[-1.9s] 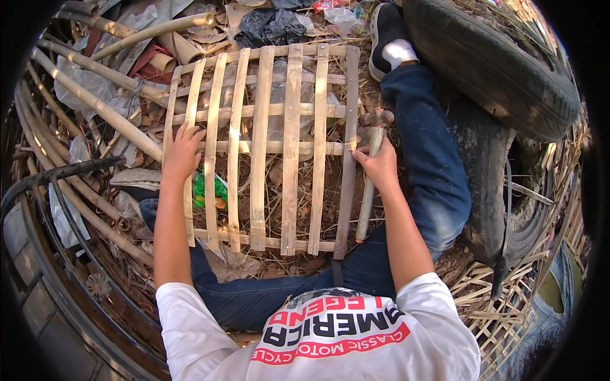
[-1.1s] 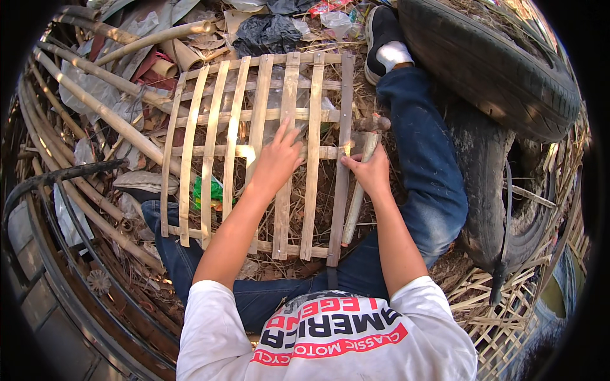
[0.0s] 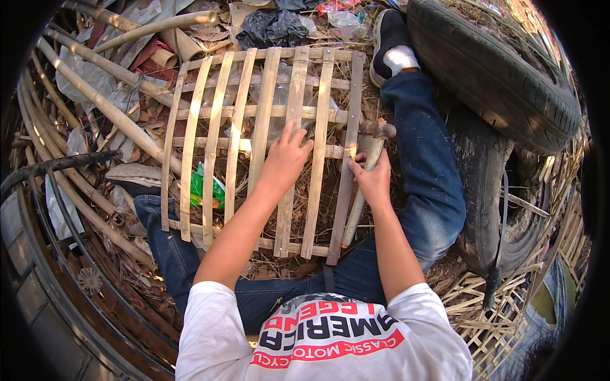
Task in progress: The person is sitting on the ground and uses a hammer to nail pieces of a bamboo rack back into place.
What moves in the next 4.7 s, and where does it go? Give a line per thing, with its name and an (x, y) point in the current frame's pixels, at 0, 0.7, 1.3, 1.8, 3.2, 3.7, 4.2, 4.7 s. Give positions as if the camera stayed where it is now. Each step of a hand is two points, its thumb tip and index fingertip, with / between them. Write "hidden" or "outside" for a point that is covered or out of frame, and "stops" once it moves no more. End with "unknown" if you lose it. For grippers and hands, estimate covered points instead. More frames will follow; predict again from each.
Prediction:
hammer with wooden handle: (368, 168) (373, 168) (383, 167) (383, 163) (364, 163) (369, 165) (371, 163) (375, 162)
left hand: (302, 156)/(308, 142) (166, 135)/(159, 129) (172, 134)/(170, 139) (170, 146)/(166, 147) (163, 193)/(170, 197) (150, 200)/(143, 202) (159, 150)/(162, 148) (167, 153)/(166, 152)
right hand: (351, 162)/(365, 151) (356, 162)/(369, 143) (365, 163)/(377, 145) (365, 161)/(376, 142) (348, 160)/(362, 144) (352, 162)/(368, 136) (356, 160)/(369, 137) (359, 161)/(369, 141)

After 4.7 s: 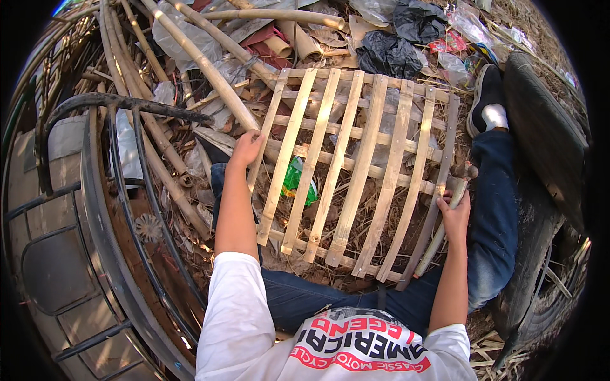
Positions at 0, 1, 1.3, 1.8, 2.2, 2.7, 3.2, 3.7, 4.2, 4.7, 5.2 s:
hammer with wooden handle: (453, 206) (450, 208) (450, 208) (447, 207) (445, 206) (443, 205) (444, 207) (462, 227) (452, 231) (450, 227) (454, 230)
left hand: (261, 135)/(259, 134) (266, 141)/(258, 132) (266, 142)/(257, 136) (263, 140)/(253, 132) (396, 188)/(403, 160) (428, 199)/(433, 181) (433, 194)/(436, 185) (435, 196)/(443, 181) (437, 193)/(445, 183) stops
right hand: (439, 200)/(453, 185) (437, 202)/(454, 182) (436, 201)/(455, 181) (436, 200)/(452, 185) (433, 200)/(451, 187) (433, 197)/(450, 187) (434, 196)/(450, 187) (459, 214)/(459, 211) (446, 216)/(451, 213) (446, 210)/(450, 211) (451, 212)/(454, 213)

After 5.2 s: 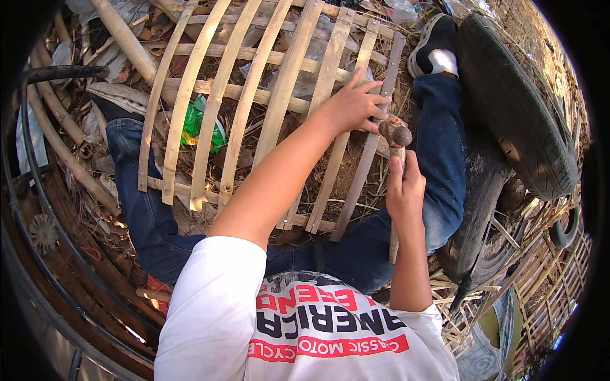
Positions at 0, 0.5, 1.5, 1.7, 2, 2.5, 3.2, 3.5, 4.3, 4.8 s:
hammer with wooden handle: (396, 173) (403, 175) (408, 170) (407, 166) (409, 170) (411, 168) (400, 170) (409, 168) (424, 143) (426, 152)
left hand: (373, 131)/(383, 119) (376, 131)/(384, 118) (376, 132)/(382, 116) (379, 132)/(384, 117) (377, 127)/(384, 115) (380, 128)/(387, 114) (371, 169)/(378, 112) (372, 163)/(380, 111) unknown
right hand: (393, 153)/(395, 153) (398, 154)/(396, 154) (403, 152)/(398, 160) (404, 152)/(399, 159) (401, 151)/(397, 158) (403, 149)/(395, 157) (397, 152)/(394, 159) (401, 154)/(404, 152) (407, 136)/(419, 132) (408, 144)/(419, 143)

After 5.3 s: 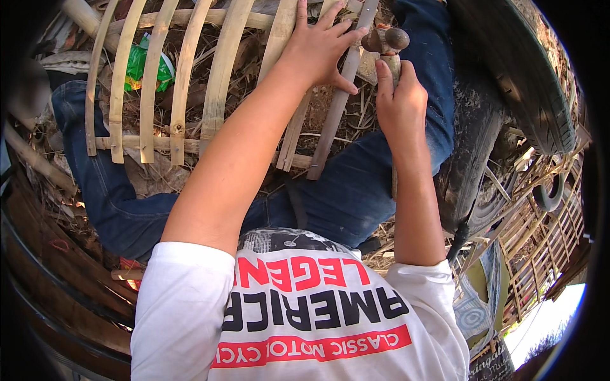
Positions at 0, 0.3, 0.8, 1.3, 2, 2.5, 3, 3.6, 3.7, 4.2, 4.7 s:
bamboo slat rack: (229, 29) (225, 34) (226, 35) (224, 34) (226, 40) (225, 42) (225, 47) (229, 41) (225, 53) (220, 61) (219, 60)

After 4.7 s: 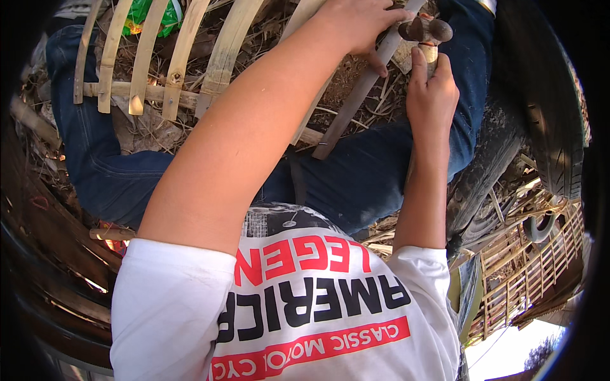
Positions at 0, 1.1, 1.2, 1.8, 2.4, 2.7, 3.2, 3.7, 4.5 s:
bamboo slat rack: (244, 8) (258, 5) (238, 13) (252, 5) (250, 12) (256, 13) (258, 2) outside outside
hammer with wooden handle: (427, 76) (467, 95) (414, 75) (449, 80) (464, 91) (467, 100) (447, 83) (436, 129) (418, 127)
left hand: (379, 74)/(408, 12) (384, 66)/(417, 14) (382, 64)/(411, 11) (382, 70)/(410, 2) (386, 75)/(415, 4) (386, 74)/(416, 4) (384, 70)/(410, 1) (368, 37)/(384, 2) outside
right hand: (422, 53)/(431, 66) (441, 60)/(445, 70) (414, 58)/(424, 69) (436, 51)/(439, 66) (440, 52)/(445, 63) (438, 59)/(442, 70) (438, 58)/(442, 68) (441, 104)/(432, 113) (426, 104)/(413, 106)

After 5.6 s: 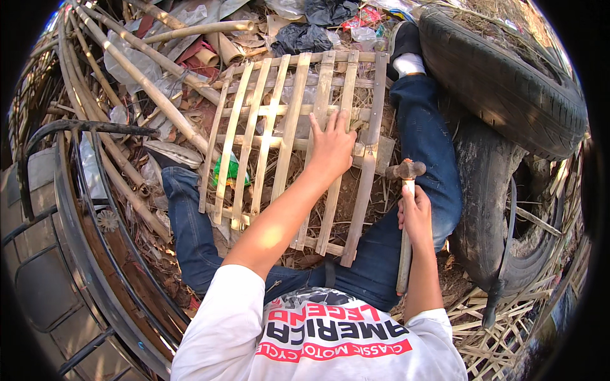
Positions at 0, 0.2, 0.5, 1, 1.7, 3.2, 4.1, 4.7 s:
bamboo slat rack: (290, 145) (287, 148) (287, 149) (295, 148) (301, 148) (303, 149) (225, 66) (180, 96)
hammer with wooden handle: (407, 210) (404, 209) (403, 208) (438, 248) (456, 268) (507, 219) (508, 206) hidden
left hand: (344, 154)/(348, 138) (346, 156)/(351, 141) (300, 151)/(278, 123) (236, 154)/(237, 163) (203, 138)/(204, 155) (220, 114)/(212, 126) (149, 2)/(117, 33) (142, 52)/(103, 48)
right hand: (403, 185)/(401, 196) (401, 184)/(399, 196) (397, 186)/(399, 196) (433, 234)/(436, 238) (452, 264)/(460, 259) (502, 222)/(507, 221) (500, 215)/(512, 202) unknown

